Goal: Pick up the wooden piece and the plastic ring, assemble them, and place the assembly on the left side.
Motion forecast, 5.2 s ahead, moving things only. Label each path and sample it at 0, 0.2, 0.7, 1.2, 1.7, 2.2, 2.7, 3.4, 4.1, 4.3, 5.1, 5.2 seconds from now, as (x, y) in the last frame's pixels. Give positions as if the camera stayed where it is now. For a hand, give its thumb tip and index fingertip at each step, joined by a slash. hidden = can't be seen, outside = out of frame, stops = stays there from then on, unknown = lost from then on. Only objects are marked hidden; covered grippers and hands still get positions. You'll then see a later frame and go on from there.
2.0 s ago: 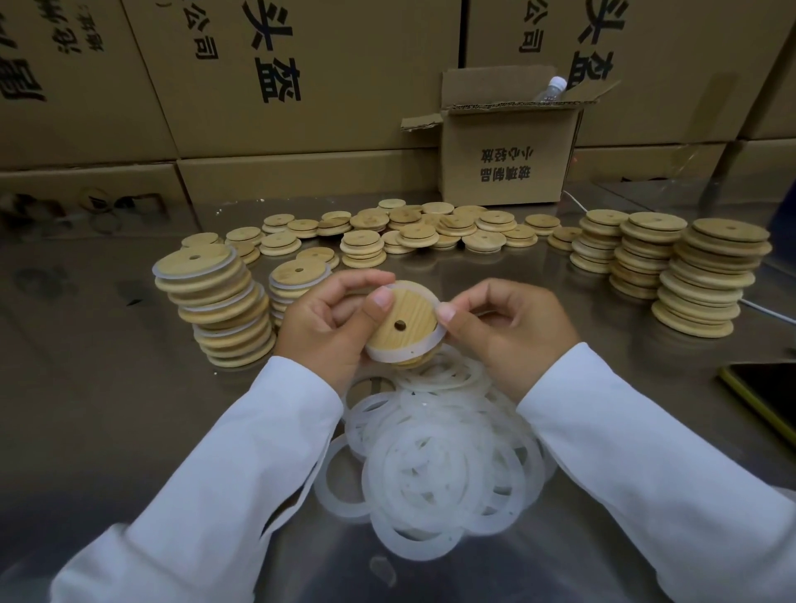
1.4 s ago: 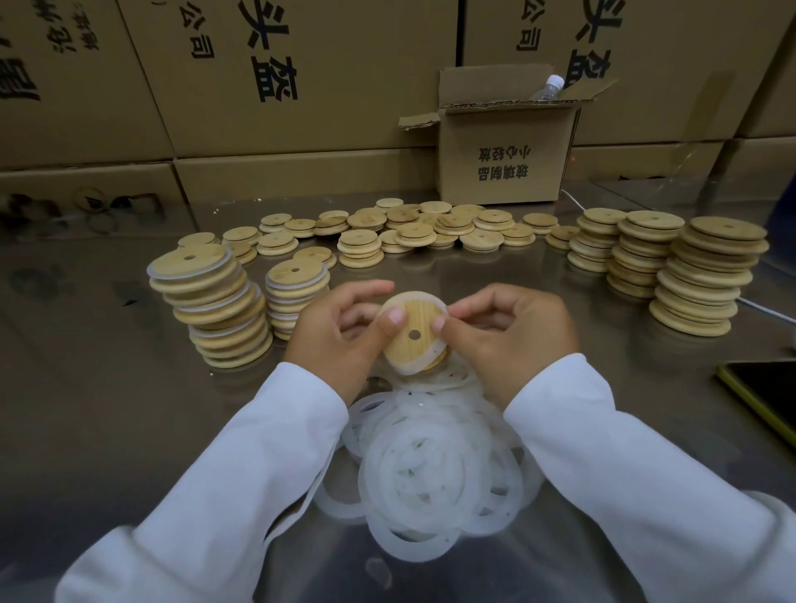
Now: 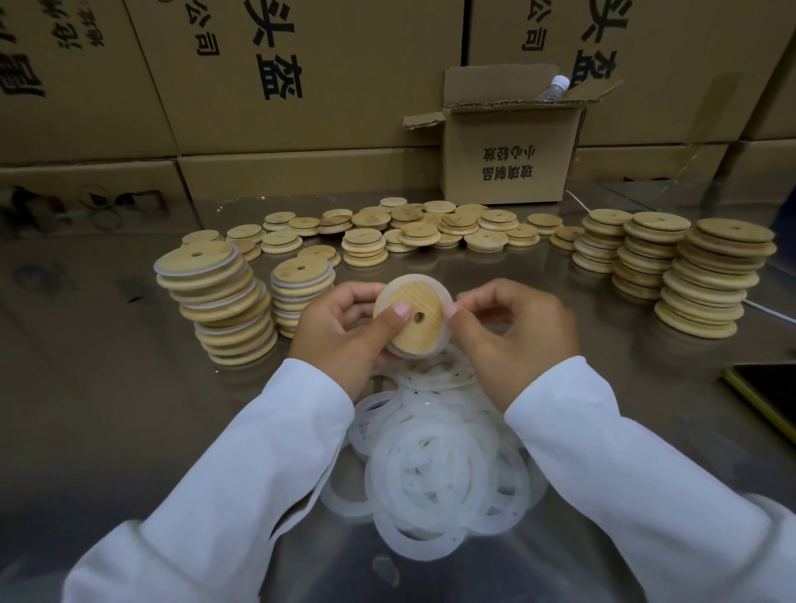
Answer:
round wooden lid with hole: (415, 317) (414, 313) (408, 301) (411, 308) (409, 307) (410, 305) (412, 303) (412, 312) (425, 300) (414, 289) (362, 296) (362, 296)
translucent plastic ring: (414, 316) (414, 312) (412, 301) (414, 308) (412, 308) (411, 304) (414, 303) (414, 313) (427, 302) (416, 289) (362, 296) (362, 296)
left hand: (408, 304)/(402, 292) (403, 302)/(400, 287) (394, 295)/(397, 275) (393, 300)/(397, 282) (395, 299)/(402, 286) (401, 295)/(393, 284) (400, 290)/(398, 283) (397, 303)/(400, 297) (388, 302)/(388, 296) (339, 308)/(338, 296) stops
right hand: (446, 301)/(449, 313) (449, 301)/(449, 313) (449, 293)/(450, 305) (446, 302)/(449, 318) (445, 298)/(440, 303) (448, 300)/(446, 312) (452, 295)/(449, 307) (446, 309)/(447, 310) (449, 290)/(445, 302) (432, 281)/(438, 292) (384, 253)/(391, 266) (375, 235)/(385, 238)

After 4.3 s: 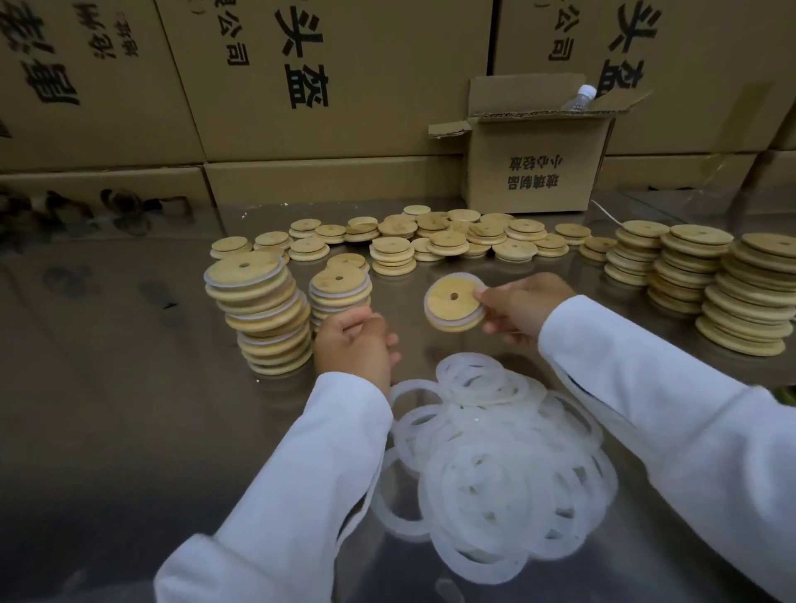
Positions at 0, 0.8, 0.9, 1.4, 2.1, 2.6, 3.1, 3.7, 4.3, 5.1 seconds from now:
round wooden lid with hole: (454, 301) (398, 302) stops
translucent plastic ring: (455, 301) (398, 301) stops
round wooden lid with hole: (391, 246) (391, 246) (391, 246) (391, 240) (424, 322) (416, 325) (399, 322) (465, 352) (465, 345) (452, 332)
translucent plastic ring: hidden hidden hidden hidden hidden (464, 372) (488, 303) (468, 343) (466, 338) (455, 329)
left hand: (379, 319)/(377, 306) (377, 322)/(374, 305) (376, 322)/(374, 305) (377, 321)/(376, 305) (412, 296)/(417, 301) (398, 301)/(404, 304) (381, 300)/(389, 302) (455, 317)/(466, 323) (440, 310)/(467, 305) (422, 301)/(449, 301)
right hand: (470, 292)/(476, 304) (416, 263)/(422, 275) (405, 244)/(415, 247) (373, 253)/(402, 233) (450, 362)/(450, 299) (471, 361)/(482, 360) (511, 295)/(514, 287) (483, 313)/(493, 322) (484, 307)/(489, 319) (478, 307)/(480, 318)

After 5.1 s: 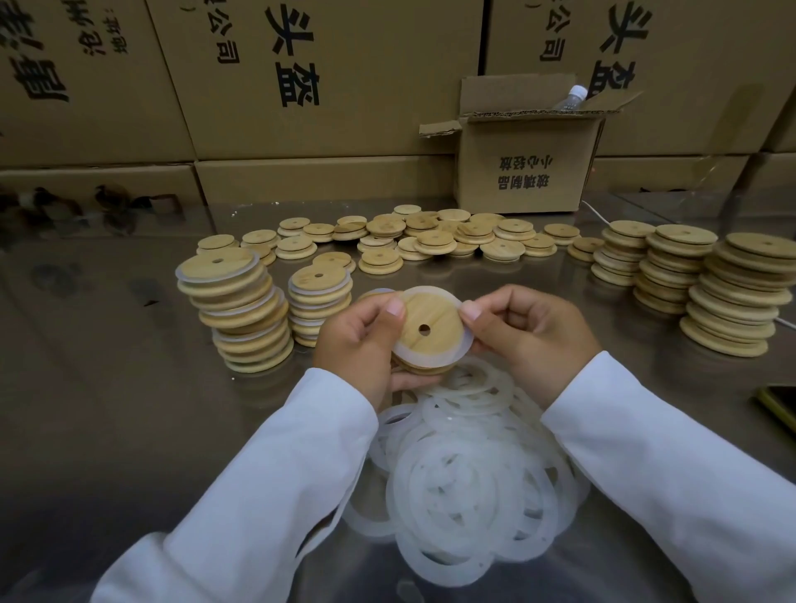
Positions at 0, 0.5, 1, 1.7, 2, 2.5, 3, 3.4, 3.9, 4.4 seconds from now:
round wooden lid with hole: (427, 331) (441, 322) (440, 351) (431, 327) (434, 328) (435, 354) (434, 335) (442, 338) (428, 350) (428, 348)
translucent plastic ring: (430, 327) (443, 317) (440, 347) (434, 325) (432, 327) (438, 354) (438, 337) (442, 340) (431, 350) (428, 348)
left hand: (398, 299)/(425, 299) (419, 301)/(433, 298) (433, 326)/(442, 327) (414, 309)/(430, 304) (418, 313)/(430, 312) (427, 324)/(437, 323) (418, 309)/(428, 298) (425, 316)/(434, 313) stops
right hand: (454, 305)/(455, 316) (465, 308)/(469, 316) (452, 322)/(463, 323) (462, 301)/(465, 313) (456, 311)/(465, 309) (454, 322)/(460, 330) (462, 308)/(466, 315) (466, 308)/(474, 320) (454, 320)/(459, 331) (446, 326)/(460, 330)

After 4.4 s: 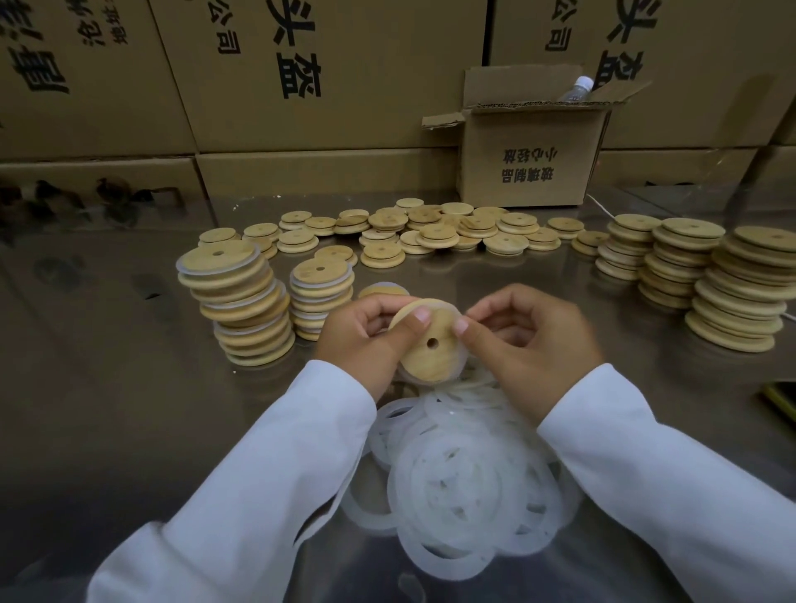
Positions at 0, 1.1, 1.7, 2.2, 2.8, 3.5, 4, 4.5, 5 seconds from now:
round wooden lid with hole: (430, 342) (435, 329) (430, 321) (422, 314) (430, 318) (430, 318) (427, 312) (430, 316) (432, 320)
translucent plastic ring: (430, 342) (435, 330) (433, 321) (423, 315) (431, 320) (430, 319) (429, 312) (432, 316) (432, 321)
left hand: (426, 313)/(433, 305) (421, 308)/(424, 295) (420, 300)/(422, 287) (406, 292)/(408, 282) (408, 299)/(422, 292) (416, 300)/(417, 290) (418, 293)/(414, 285) (413, 294)/(414, 285) (416, 300)/(422, 289)
right hand: (449, 320)/(463, 324) (461, 317)/(468, 323) (464, 315)/(466, 323) (459, 324)/(465, 328) (459, 325)/(462, 312) (462, 319)/(463, 329) (463, 317)/(461, 331) (468, 318)/(466, 329) (465, 308)/(468, 297)

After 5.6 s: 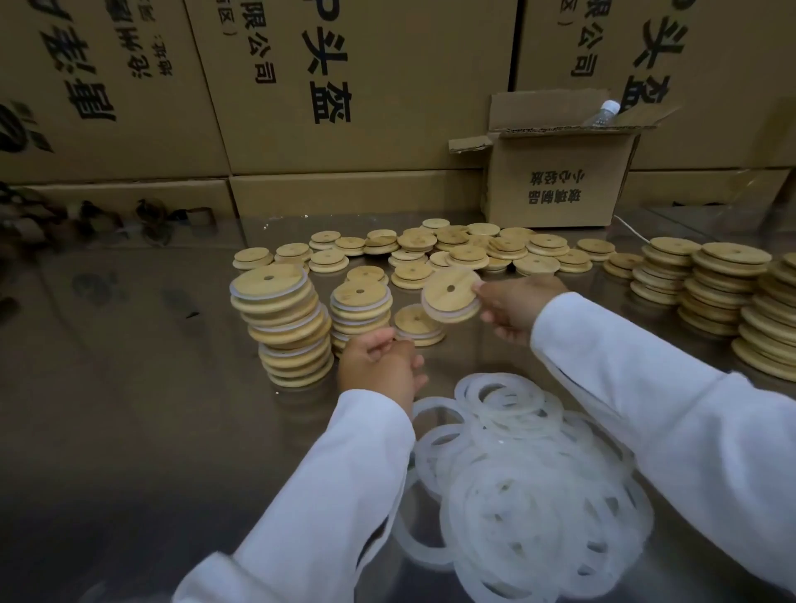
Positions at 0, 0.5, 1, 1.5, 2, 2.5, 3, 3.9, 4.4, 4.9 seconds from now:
round wooden lid with hole: (451, 293) (416, 306) stops
translucent plastic ring: (451, 296) (415, 309) stops
round wooden lid with hole: (469, 255) (469, 255) (469, 255) (471, 250) (473, 286) (439, 344) (452, 339) (484, 364) (493, 372) (495, 375)
translucent plastic ring: hidden hidden hidden hidden hidden hidden (503, 389) (483, 358) stops
left hand: (408, 340)/(397, 324) (411, 339)/(403, 325) (425, 337)/(428, 324) (423, 340)/(430, 327) (414, 325)/(429, 323) (431, 318)/(429, 308) (448, 324)/(440, 295) (471, 336)/(479, 323) (469, 337)/(498, 330) (466, 335)/(493, 336)
right hand: (468, 287)/(474, 299) (452, 305)/(461, 316) (524, 269)/(519, 270) (449, 254)/(474, 239) (446, 312)/(467, 254) (503, 342)/(518, 316) (511, 361)/(522, 369) (496, 328)/(509, 331) (500, 320)/(506, 335) (502, 322)/(510, 343)

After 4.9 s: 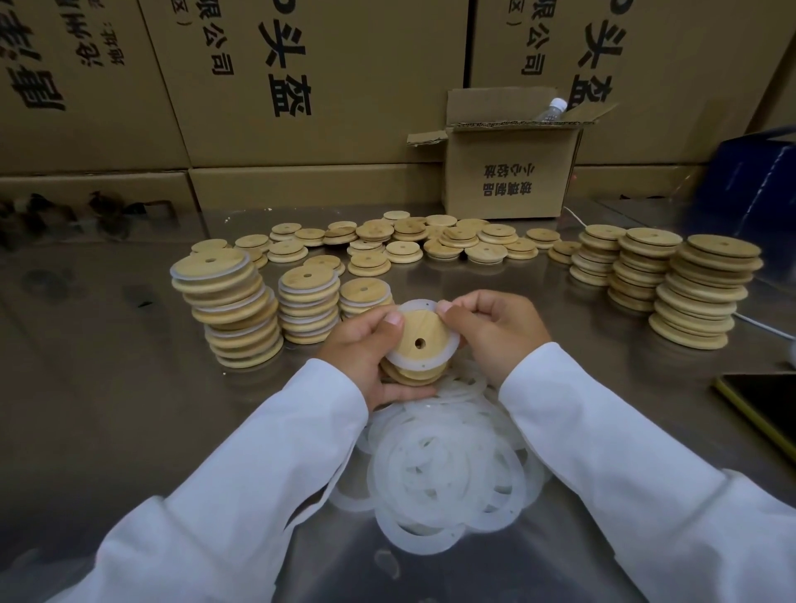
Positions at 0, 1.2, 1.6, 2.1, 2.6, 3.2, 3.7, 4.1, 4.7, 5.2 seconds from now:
round wooden lid with hole: (419, 344) (392, 314) (409, 311) (400, 324) (396, 310) (399, 310) (406, 318) (404, 328) (400, 322) (401, 321)
translucent plastic ring: (420, 334) (394, 306) (409, 306) (400, 322) (400, 309) (402, 309) (409, 319) (404, 327) (402, 320) (401, 321)
left hand: (400, 312)/(424, 312) (369, 284)/(394, 288) (397, 302)/(401, 290) (397, 315)/(396, 299) (384, 307)/(396, 286) (391, 305)/(391, 289) (406, 312)/(406, 302) (408, 314)/(403, 317) (400, 307)/(397, 307) (403, 312)/(394, 309)
right hand: (434, 300)/(439, 318) (415, 301)/(423, 300) (437, 300)/(442, 306) (429, 305)/(431, 313) (427, 289)/(431, 302) (431, 296)/(433, 303) (424, 299)/(440, 293) (428, 299)/(426, 304) (429, 296)/(429, 301) (430, 304)/(432, 308)

